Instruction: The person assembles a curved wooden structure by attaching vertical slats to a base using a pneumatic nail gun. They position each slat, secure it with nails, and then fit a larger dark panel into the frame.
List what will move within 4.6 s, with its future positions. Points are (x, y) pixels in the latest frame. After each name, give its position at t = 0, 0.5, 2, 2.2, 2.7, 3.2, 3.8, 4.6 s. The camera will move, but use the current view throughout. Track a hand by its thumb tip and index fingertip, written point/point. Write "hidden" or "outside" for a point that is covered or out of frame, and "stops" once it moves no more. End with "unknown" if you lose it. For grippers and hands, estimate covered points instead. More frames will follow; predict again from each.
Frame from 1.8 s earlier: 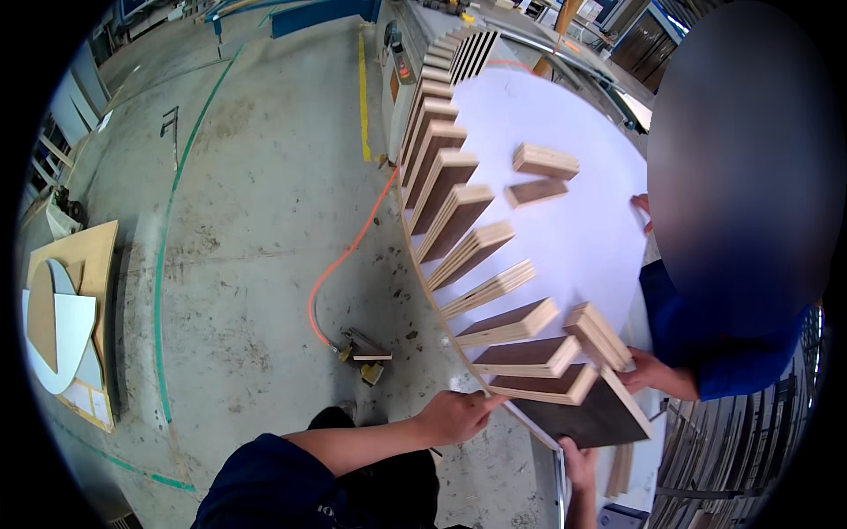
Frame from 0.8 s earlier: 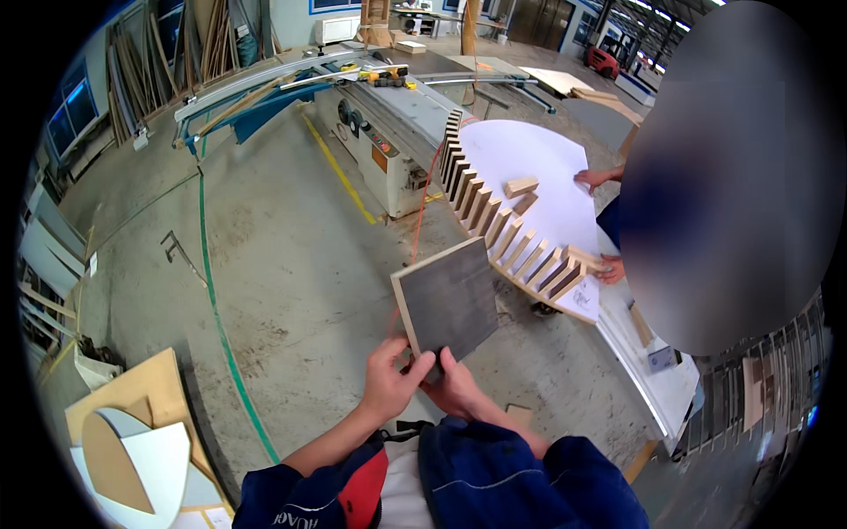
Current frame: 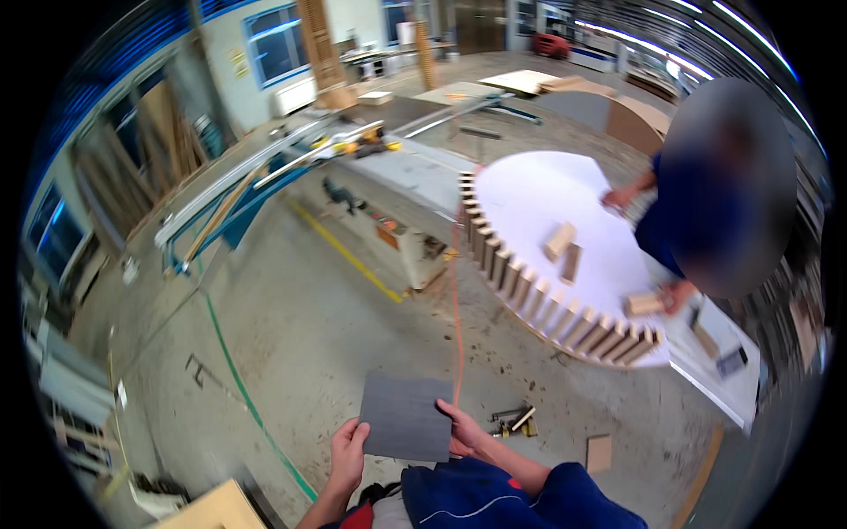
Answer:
dark square plywood panel: (406, 418) (332, 340) (355, 246) (359, 279) (368, 328) (370, 305) (376, 311) (351, 201)
left hand: (367, 425)/(376, 417) (304, 344)/(309, 337) (310, 225)/(307, 227) (325, 214)/(327, 219) (331, 211)/(338, 221) (334, 208)/(340, 220) (335, 208)/(340, 221) (335, 213)/(339, 226)
right hand: (437, 402)/(414, 404) (351, 323)/(349, 327) (345, 243)/(356, 247) (351, 270)/(362, 279) (354, 325)/(361, 329) (355, 305)/(362, 311) (360, 311)/(367, 315) (339, 208)/(346, 205)

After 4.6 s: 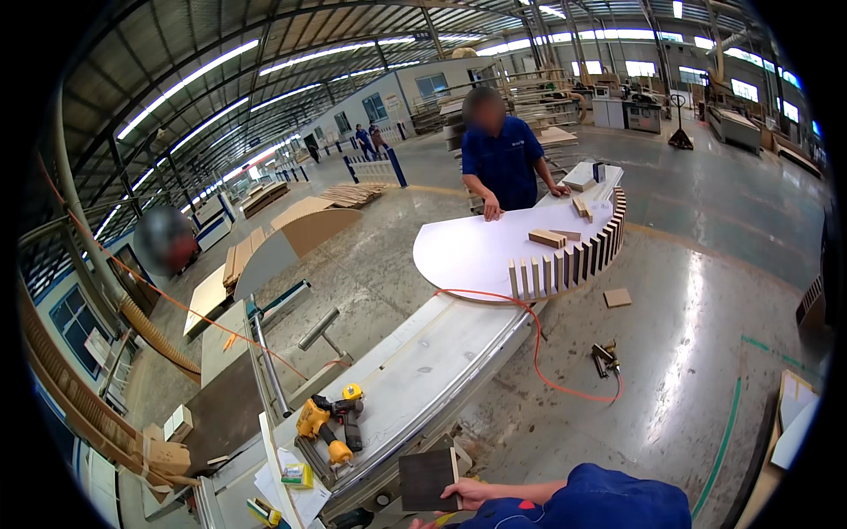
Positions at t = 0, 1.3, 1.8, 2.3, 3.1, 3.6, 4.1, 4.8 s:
dark square plywood panel: (429, 480) outside outside outside outside (257, 518) (241, 503) (228, 482)
saw's sliding table with crosscut fence: (384, 384) (384, 384) (384, 384) (384, 384) (384, 384) (384, 384) (384, 384) (298, 488)
left hand: (434, 511)/(450, 510) outside outside outside outside (247, 524)/(249, 527) (230, 507)/(237, 510) (213, 499)/(204, 503)
right hand: (441, 496)/(430, 490) (529, 501)/(529, 502) (455, 477)/(461, 480) (467, 465)/(470, 465) (447, 487)/(454, 488) (446, 481)/(457, 478) (391, 505)/(397, 505) (233, 474)/(236, 480)

